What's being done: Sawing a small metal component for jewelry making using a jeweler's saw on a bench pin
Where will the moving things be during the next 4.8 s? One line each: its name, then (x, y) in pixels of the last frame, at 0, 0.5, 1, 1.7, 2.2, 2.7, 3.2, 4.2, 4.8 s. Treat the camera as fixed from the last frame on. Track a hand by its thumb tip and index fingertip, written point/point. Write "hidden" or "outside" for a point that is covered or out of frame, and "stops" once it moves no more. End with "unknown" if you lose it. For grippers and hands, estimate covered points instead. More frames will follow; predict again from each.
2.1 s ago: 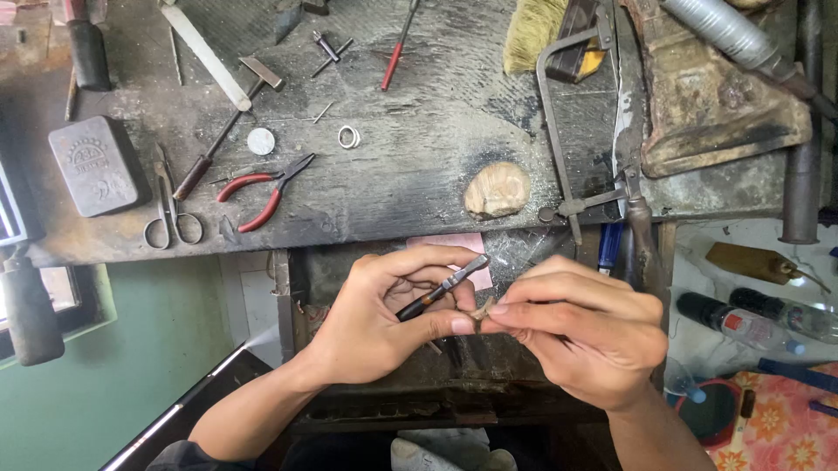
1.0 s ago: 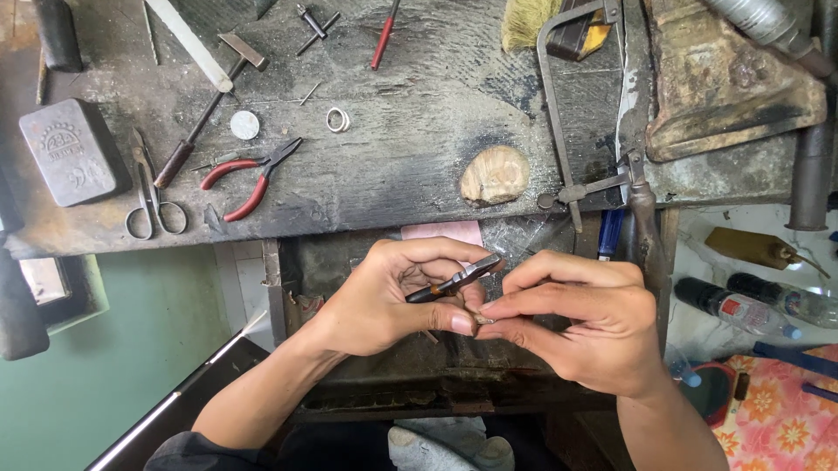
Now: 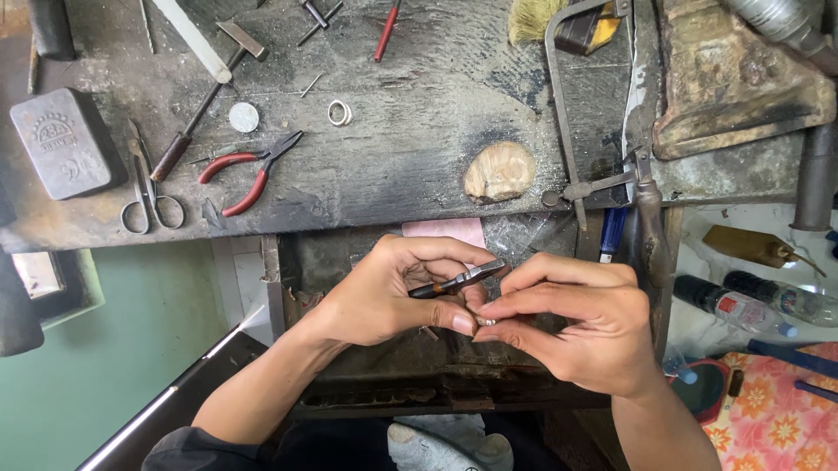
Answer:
jeweler's saw: (567, 136) (567, 136) (567, 136) (567, 136) (567, 136) (567, 136) (514, 191) (661, 180) (752, 182)
black-handled flat pliers: (458, 280) (458, 278) (456, 279) (435, 272) (306, 191) (172, 88) (229, 124) (340, 195) (462, 263)
white wax stick: (191, 34) (191, 34) (191, 34) (191, 34) (191, 34) (191, 34) (303, 162) (117, 60) (117, 60)
small curved metal piece: (479, 319) (477, 316) (476, 316) (449, 310) (325, 197) (330, 186) (330, 186) hidden (497, 275)
left hand: (472, 331)/(496, 266) (472, 329)/(494, 264) (470, 330)/(492, 267) (450, 318)/(466, 260) (334, 202)/(326, 155) (212, 88)/(162, 52) (286, 225)/(278, 172) (359, 193)/(353, 175) (486, 278)/(490, 249)
right hand: (475, 330)/(486, 310) (472, 334)/(482, 305) (473, 331)/(483, 305) (456, 315)/(460, 300) (375, 171)/(364, 159) (627, 192)/(647, 160) (492, 298)/(499, 269) (496, 290)/(525, 312) (505, 282)/(552, 280)

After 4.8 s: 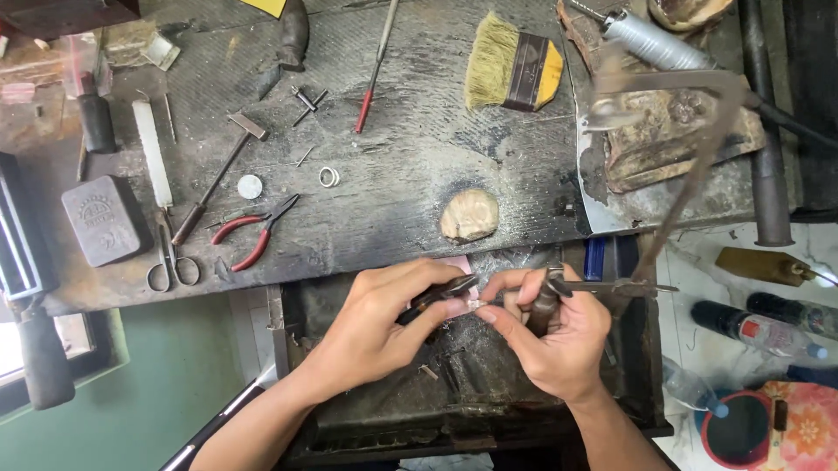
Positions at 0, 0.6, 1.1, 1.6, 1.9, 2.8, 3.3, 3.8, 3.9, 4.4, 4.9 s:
jeweler's saw: (683, 203) (735, 200) (689, 190) (570, 227) (453, 231) (490, 217) (499, 216) (498, 213) (498, 214) (483, 224) (491, 255)
black-handled flat pliers: (439, 293) (436, 299) (431, 276) (408, 229) (409, 233) (411, 235) stops
small curved metal piece: (477, 304) (490, 297) (484, 269) (458, 218) (456, 223) stops
left hand: (460, 306)/(463, 280) (427, 307)/(472, 274) (462, 296)/(470, 257) (426, 238)/(442, 215) (425, 248)/(442, 216) (428, 246)/(439, 224) (430, 248)/(439, 224) (430, 248)/(439, 225) (428, 247)/(439, 224) (422, 240)/(439, 221) (417, 239)/(438, 222)
right hand: (484, 309)/(525, 305) (508, 304)/(553, 293) (495, 286)/(528, 267) (519, 320)/(526, 278) (496, 325)/(491, 288) (492, 310)/(482, 284) (490, 307)/(481, 280) (491, 306)/(483, 275) (492, 306)/(484, 277) (487, 311)/(486, 285) (499, 347)/(500, 316)

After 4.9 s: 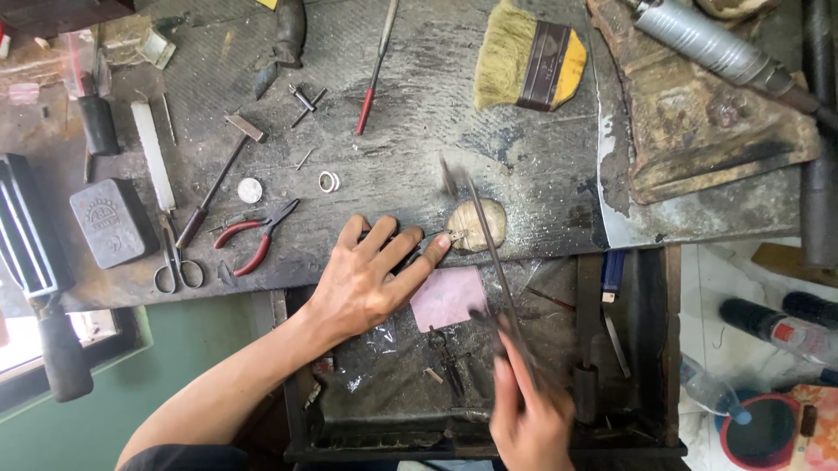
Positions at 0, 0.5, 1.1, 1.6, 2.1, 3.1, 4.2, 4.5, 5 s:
jeweler's saw: (498, 268) (492, 253) (496, 283) (489, 251) (483, 229) (477, 216) (482, 235) (479, 219) (493, 259)
right hand: (502, 366)/(504, 334) (494, 349)/(497, 313) (505, 382)/(509, 352) (492, 343)/(496, 308) (484, 328)/(490, 290) (481, 315)/(483, 278) (482, 337)/(488, 304) (483, 318)/(487, 283) (505, 364)/(508, 333)

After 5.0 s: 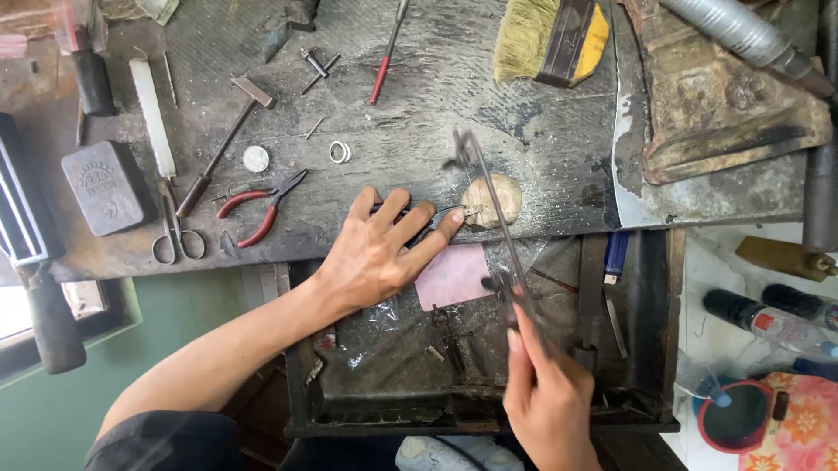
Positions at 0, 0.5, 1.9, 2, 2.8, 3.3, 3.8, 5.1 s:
jeweler's saw: (505, 235) (491, 210) (557, 168) stops
black-handled flat pliers: (426, 229) (425, 229) (419, 285) (429, 307) (437, 334) (440, 317) (443, 295) (358, 221)
small curved metal piece: (471, 211) (470, 212) (479, 260) (498, 285) (506, 313) (507, 306) (515, 283) (382, 212)
left hand: (430, 226)/(453, 212) (427, 231)/(452, 212) (430, 287)/(463, 282) (447, 306)/(468, 306) (456, 341)/(481, 331) (460, 336)/(481, 314) (430, 300)/(452, 285) (349, 238)/(351, 210)
right hand: (513, 340)/(518, 309) (492, 309)/(499, 277) (599, 254)/(632, 229) (534, 292)/(557, 263) (514, 316)/(518, 309) (507, 322)/(513, 301) (520, 296)/(501, 271) (612, 234)/(627, 255)

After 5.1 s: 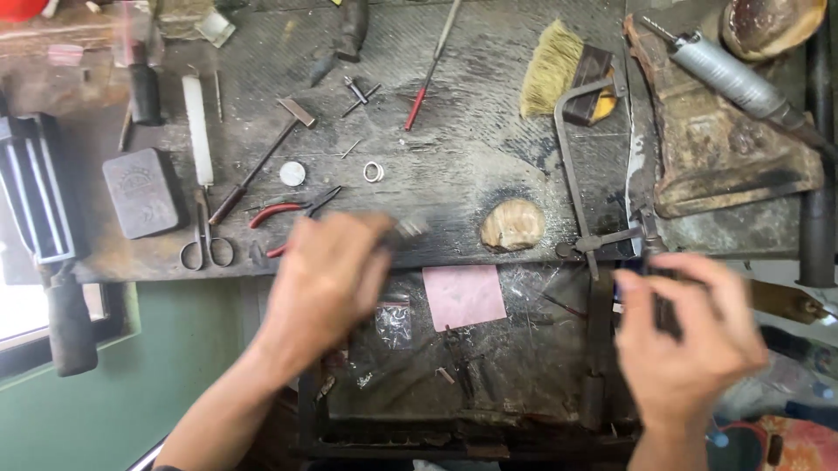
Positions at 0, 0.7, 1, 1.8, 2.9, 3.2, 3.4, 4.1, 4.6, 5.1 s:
jeweler's saw: (575, 196) (687, 225) (530, 246) (646, 261) (531, 244) (529, 243) (528, 239) (525, 241) (536, 272) (520, 246)
black-handled flat pliers: (390, 235) (180, 113) (366, 262) (265, 152) (449, 244) stops
white wax stick: (198, 130) (194, 100) (394, 283) (210, 94) (191, 111) stops
small curved metal piece: (414, 228) (188, 82) (396, 226) hidden (504, 235) stops
left hand: (380, 252)/(385, 225) (200, 122)/(173, 125) (398, 279)/(407, 275) (296, 148)/(273, 110) (475, 258)/(490, 234) stops
right hand: (630, 258)/(644, 278) (625, 306)/(642, 269) (504, 345)/(500, 309) (569, 343)/(573, 310) (529, 329)/(535, 302) (526, 324)/(531, 299) (525, 323)/(530, 298) (523, 324)/(528, 300) (546, 364)/(545, 344) (531, 334)/(532, 305)

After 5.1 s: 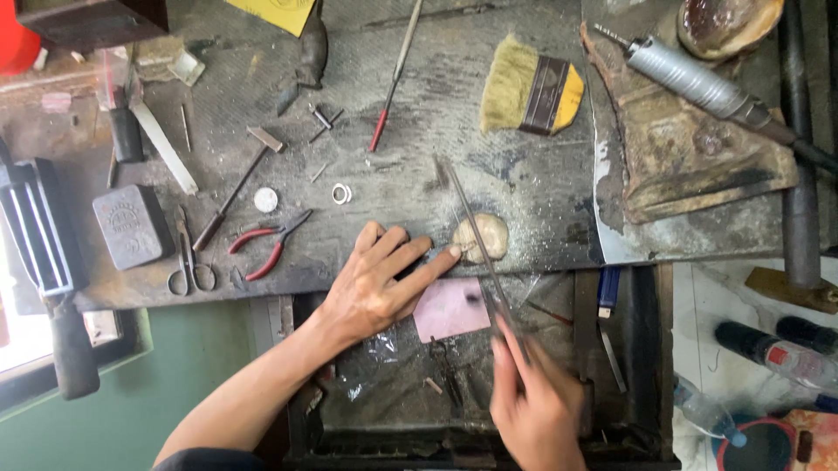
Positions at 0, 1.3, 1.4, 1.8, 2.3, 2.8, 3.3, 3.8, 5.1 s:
jeweler's saw: (487, 259) (480, 283) (496, 296) (490, 271) (475, 234) (504, 293) (478, 233) (484, 291) (497, 272)
right hand: (497, 348)/(498, 318) (497, 367)/(503, 334) (510, 386)/(516, 358) (503, 364)/(504, 336) (487, 321)/(486, 286) (522, 396)/(519, 364) (484, 322)/(486, 292) (499, 374)/(504, 349) (502, 363)/(506, 334)

